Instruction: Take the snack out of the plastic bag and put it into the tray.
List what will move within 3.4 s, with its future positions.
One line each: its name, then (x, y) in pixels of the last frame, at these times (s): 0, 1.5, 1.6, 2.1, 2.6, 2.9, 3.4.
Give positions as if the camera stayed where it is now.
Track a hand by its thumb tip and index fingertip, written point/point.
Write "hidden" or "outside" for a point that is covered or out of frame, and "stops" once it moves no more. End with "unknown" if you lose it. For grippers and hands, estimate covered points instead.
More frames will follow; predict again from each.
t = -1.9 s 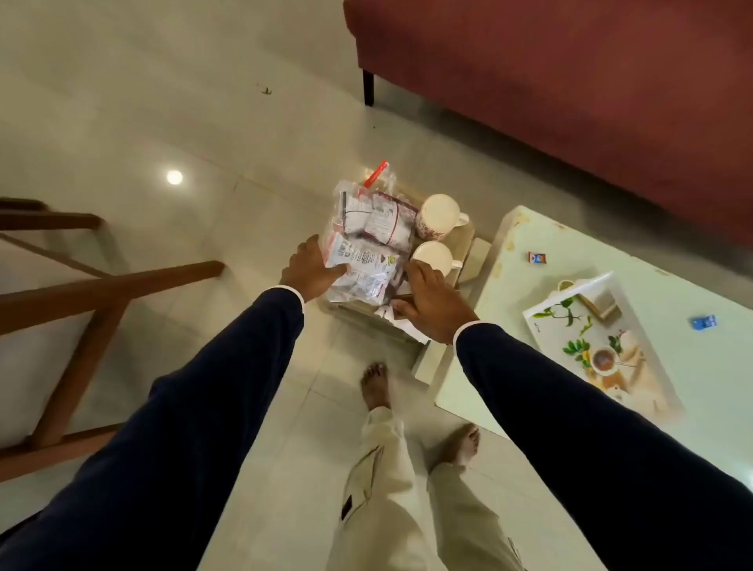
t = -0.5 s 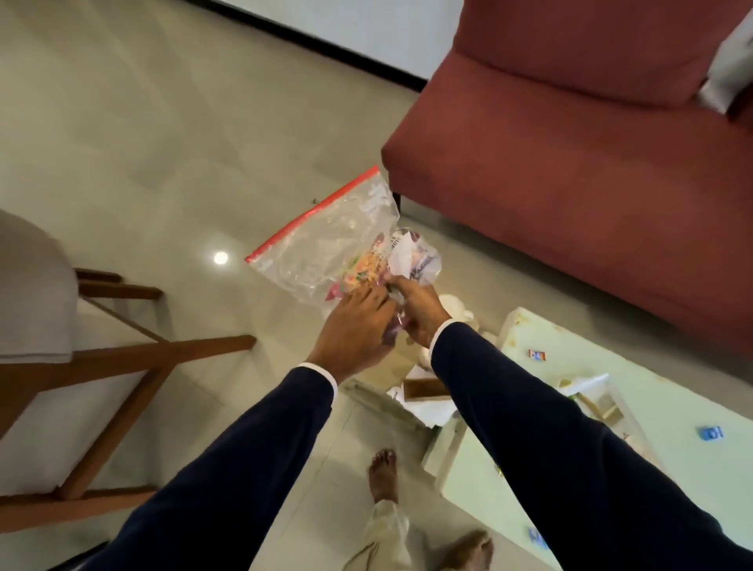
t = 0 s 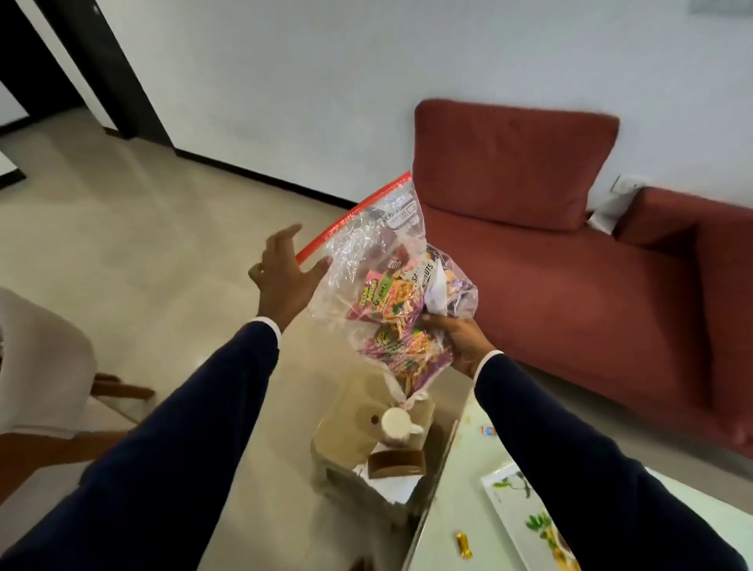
clear plastic bag with red zip: (388, 283) (521, 370) (520, 372) (532, 378) (549, 402) (506, 393) (536, 384)
left hand: (330, 261)/(303, 234) (488, 274)/(496, 280) (493, 272)/(504, 283) (522, 298)/(523, 300) (532, 316)/(528, 308) (529, 324)/(525, 315) (466, 310)/(482, 301)
right hand: (420, 324)/(417, 317) (514, 300)/(500, 280) (527, 313)/(511, 289) (533, 311)/(536, 304) (536, 318)/(546, 313) (555, 331)/(554, 320) (649, 335)/(617, 325)

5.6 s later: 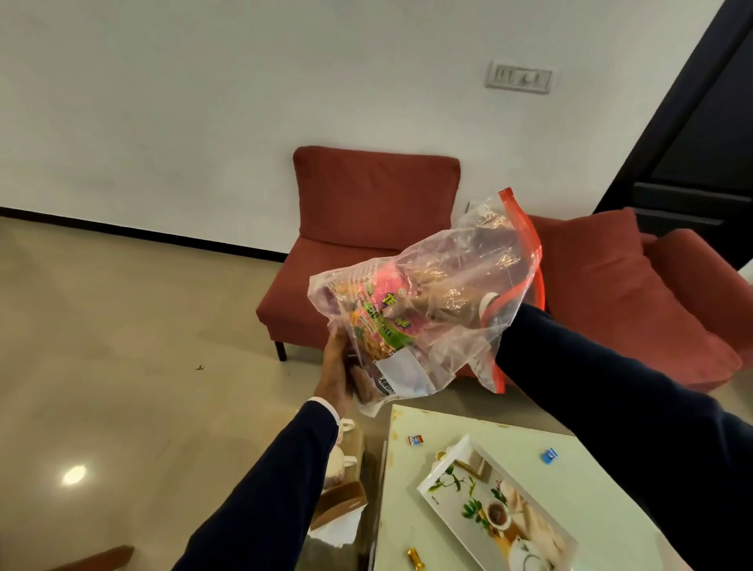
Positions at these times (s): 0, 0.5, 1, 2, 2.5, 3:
clear plastic bag with red zip: (424, 306) (402, 350) (452, 410) (390, 434) (374, 452) (442, 494)
pink and green snack packet: hidden (489, 315) (612, 451) (479, 482) (447, 466) (447, 466)
pink and green snack packet: (359, 312) (360, 352) (419, 383) (389, 435) (358, 446) (401, 454)
red and yellow snack packet: hidden (374, 385) (417, 424) (386, 472) (364, 496) (397, 514)
black and white salted peanuts packet: hidden (373, 419) (411, 459) (378, 501) (355, 524) (382, 531)
left hand: (346, 320)/(377, 331) (347, 376)/(350, 371) (394, 402)/(397, 399) (365, 462)/(360, 462) (333, 479)/(337, 480) (376, 472)/(377, 473)

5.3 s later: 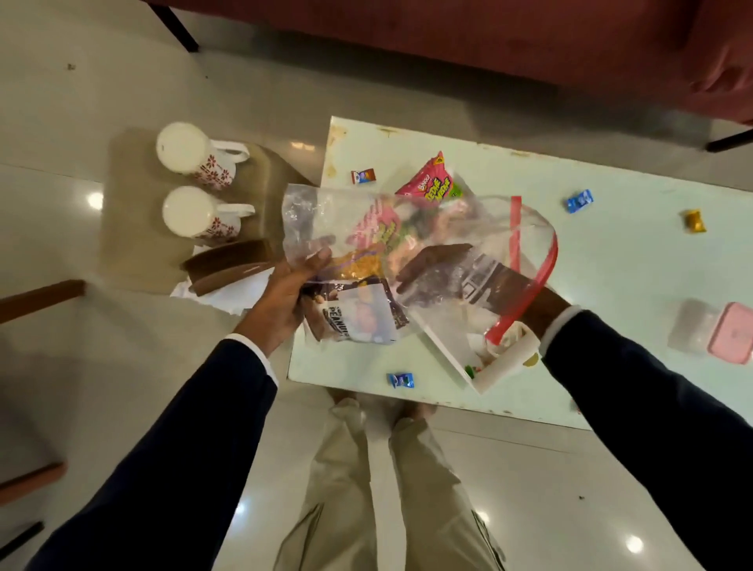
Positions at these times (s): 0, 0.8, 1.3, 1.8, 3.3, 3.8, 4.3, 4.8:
clear plastic bag with red zip: (412, 268) (434, 275) (289, 221) (263, 182) (370, 245) (401, 289) (399, 288) (342, 220)
red and yellow snack packet: (367, 283) (435, 254) (486, 233) (419, 271) (411, 278) stops
black and white salted peanuts packet: (341, 318) (344, 311) (243, 296) (223, 288) (297, 310) (333, 311) (345, 308) (497, 232)
left hand: (329, 254)/(335, 247) (338, 271)/(335, 259) (216, 261)/(220, 254) (190, 248)/(211, 238) (269, 270)/(283, 260) (296, 254)/(326, 269) (282, 256)/(300, 259) (209, 213)/(234, 203)

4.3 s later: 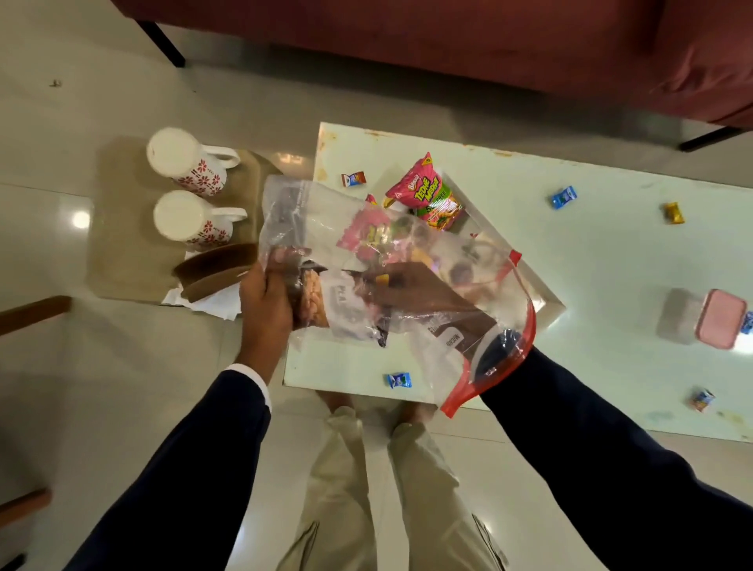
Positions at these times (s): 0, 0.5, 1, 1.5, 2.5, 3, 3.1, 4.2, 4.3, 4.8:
clear plastic bag with red zip: (394, 283) (335, 217) (244, 209) (227, 224) (232, 229) (231, 237) (231, 239) (391, 231) (405, 246) (549, 506)
black and white salted peanuts packet: (341, 303) (488, 222) (479, 230) (444, 236) (459, 226) stops
left hand: (277, 253)/(295, 256) (203, 210)/(227, 202) (178, 207)/(190, 200) (135, 236)/(180, 213) (146, 236)/(186, 220) (144, 247)/(191, 224) (141, 251)/(187, 227) (341, 235)/(416, 236) (405, 286)/(417, 249) outside/(570, 383)
right hand: (360, 293)/(359, 293) (514, 229)/(508, 235) (500, 211)/(478, 213) (452, 240)/(480, 200) (409, 285)/(434, 249) (410, 280)/(429, 254) (416, 282)/(431, 250) (495, 251)/(403, 225) (463, 291)/(407, 251) (596, 466)/(558, 468)

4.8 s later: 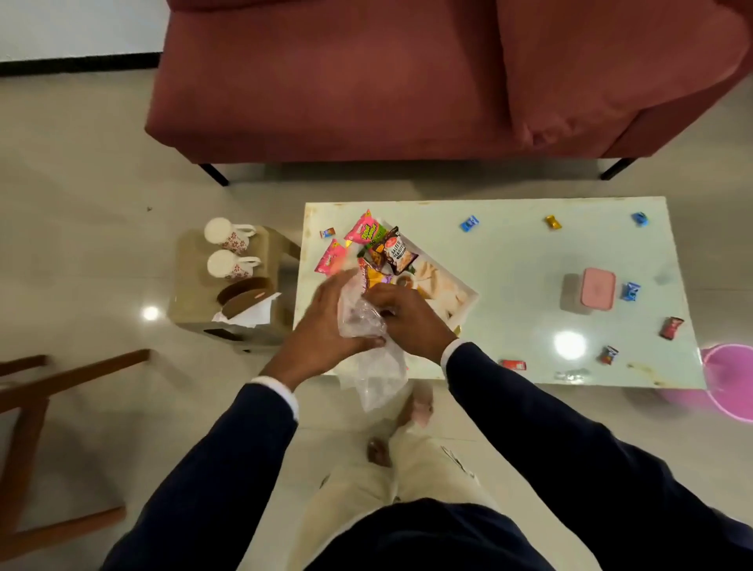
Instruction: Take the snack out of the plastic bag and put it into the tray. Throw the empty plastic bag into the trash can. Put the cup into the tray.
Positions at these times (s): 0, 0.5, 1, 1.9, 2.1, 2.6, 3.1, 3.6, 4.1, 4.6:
clear plastic bag with red zip: (367, 336) (441, 415) (713, 552) outside outside outside (737, 378) (752, 386) stops
left hand: (384, 345)/(359, 275) (450, 431)/(426, 372) outside/(727, 487) outside outside outside (750, 398)/(741, 387) outside outside (748, 386)/(703, 343)
right hand: (387, 316)/(364, 315) (451, 398)/(437, 363) (704, 518)/(662, 488) outside outside outside outside/(731, 373) outside outside outside/(744, 298)

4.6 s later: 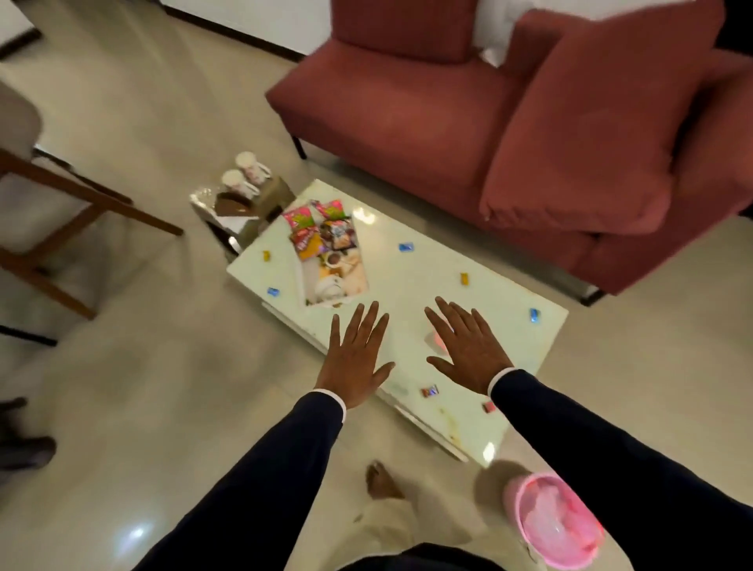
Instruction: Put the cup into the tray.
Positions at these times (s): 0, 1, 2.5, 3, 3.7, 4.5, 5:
white mug with red flowers: (252, 166) (252, 166) (245, 158) (293, 177) (338, 245) (333, 238) (314, 220)
white mug with red flowers: (239, 184) (239, 184) (239, 181) (254, 171) (306, 255) (312, 257) (309, 251)
left hand: (391, 359)/(380, 314) (179, 199)/(166, 172) (242, 189)/(243, 173) (254, 183)/(263, 165) (299, 264)/(318, 249) (309, 267)/(319, 247) (294, 228)/(300, 223)
right hand: (428, 359)/(431, 309) (228, 193)/(223, 166) (253, 172)/(250, 153) (287, 191)/(309, 176) (332, 260)/(348, 244) (328, 255)/(347, 235) (320, 226)/(328, 218)

